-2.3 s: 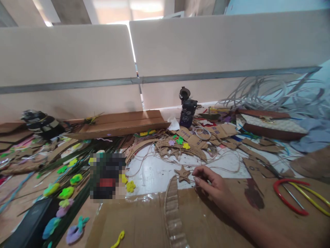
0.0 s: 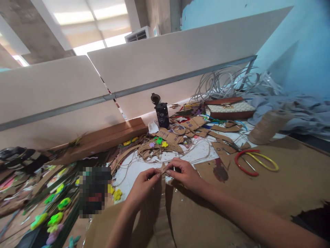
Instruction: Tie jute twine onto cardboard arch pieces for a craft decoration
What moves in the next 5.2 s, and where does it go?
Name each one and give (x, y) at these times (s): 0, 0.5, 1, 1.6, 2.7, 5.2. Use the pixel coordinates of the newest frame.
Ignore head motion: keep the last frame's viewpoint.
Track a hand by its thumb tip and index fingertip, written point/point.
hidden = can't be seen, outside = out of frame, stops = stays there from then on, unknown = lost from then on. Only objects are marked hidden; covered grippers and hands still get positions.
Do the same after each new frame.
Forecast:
crescent-shaped cardboard piece edged with twine: (161, 210) (161, 209) (161, 208) (161, 208) (150, 192) (158, 210)
scissors with red and yellow handles: (246, 155) (246, 155) (246, 155) (246, 155) (242, 153) (209, 190)
left hand: (163, 175)/(162, 179) (166, 173)/(165, 178) (167, 172)/(165, 177) (166, 174)/(164, 177) (154, 171)/(150, 171) (153, 175)/(151, 177)
right hand: (167, 172)/(166, 173) (168, 172)/(166, 174) (168, 172)/(166, 173) (168, 173)/(166, 174) (250, 163)/(244, 150) (194, 194)/(188, 189)

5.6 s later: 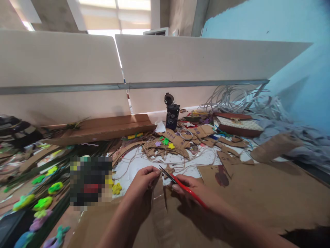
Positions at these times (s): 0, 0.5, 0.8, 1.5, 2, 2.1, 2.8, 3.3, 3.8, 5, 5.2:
crescent-shaped cardboard piece edged with twine: (159, 210) (160, 211) (160, 210) (158, 207) (160, 213) (161, 212) (162, 210) (161, 190) (166, 158) (152, 152) (151, 152)
scissors with red and yellow handles: (183, 187) (180, 185) (179, 185) (187, 183) (231, 182) (231, 182) (235, 182) stops
left hand: (164, 174)/(160, 176) (164, 174)/(160, 175) (163, 174)/(160, 176) (161, 172)/(157, 174) (160, 170)/(157, 173) (161, 170)/(157, 173) (163, 170)/(158, 174) (160, 166)/(161, 172) (161, 168)/(160, 167) (146, 161)/(143, 159) (147, 161)/(143, 159)
right hand: (172, 187)/(169, 187) (167, 186)/(167, 187) (166, 185)/(164, 185) (178, 185)/(176, 183) (229, 178)/(227, 181) (219, 174)/(214, 176) (163, 170)/(166, 173) (174, 151)/(176, 153) (190, 141)/(190, 142) (175, 167)/(173, 169) (175, 164)/(173, 163)

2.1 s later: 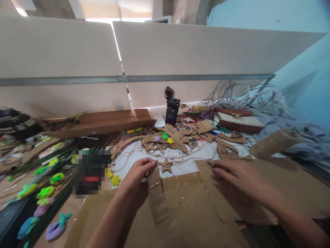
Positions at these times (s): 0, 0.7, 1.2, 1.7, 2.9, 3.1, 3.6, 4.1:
crescent-shaped cardboard piece edged with twine: (157, 203) (159, 201) (158, 182) (164, 152) (150, 146) (150, 145) (156, 156) (161, 150)
left hand: (159, 163)/(155, 166) (160, 163)/(156, 167) (158, 159)/(158, 165) (158, 161)/(158, 161) (144, 154)/(141, 152) (144, 154)/(141, 153) (150, 159)/(150, 158) (152, 156)/(150, 161)
right hand: (216, 168)/(211, 169) (160, 163)/(164, 166) (172, 145)/(174, 147) (188, 135)/(189, 137) (173, 161)/(171, 162) (172, 158)/(171, 157) (170, 153)/(171, 154) (174, 146)/(175, 147)

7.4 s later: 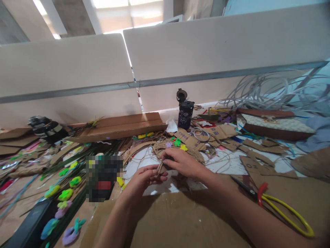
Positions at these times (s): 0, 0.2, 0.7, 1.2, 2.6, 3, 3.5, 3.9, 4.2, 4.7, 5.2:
left hand: (161, 172)/(165, 167) (164, 176)/(168, 168) (166, 179)/(169, 168) (162, 175)/(164, 166) (167, 171)/(167, 170) (167, 171)/(167, 168) (167, 173)/(167, 169) (164, 168)/(165, 171) (165, 169)/(164, 170) (162, 170)/(164, 171) (161, 169)/(164, 172)

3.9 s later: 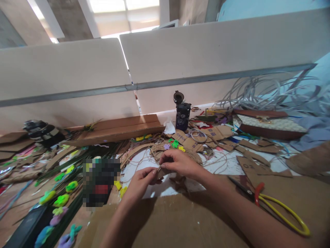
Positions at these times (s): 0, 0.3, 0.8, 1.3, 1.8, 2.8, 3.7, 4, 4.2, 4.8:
crescent-shaped cardboard piece edged with twine: (162, 172) (162, 172) (162, 173) (162, 173) (162, 174) (162, 175) (162, 176) (163, 177) (161, 176) (162, 179)

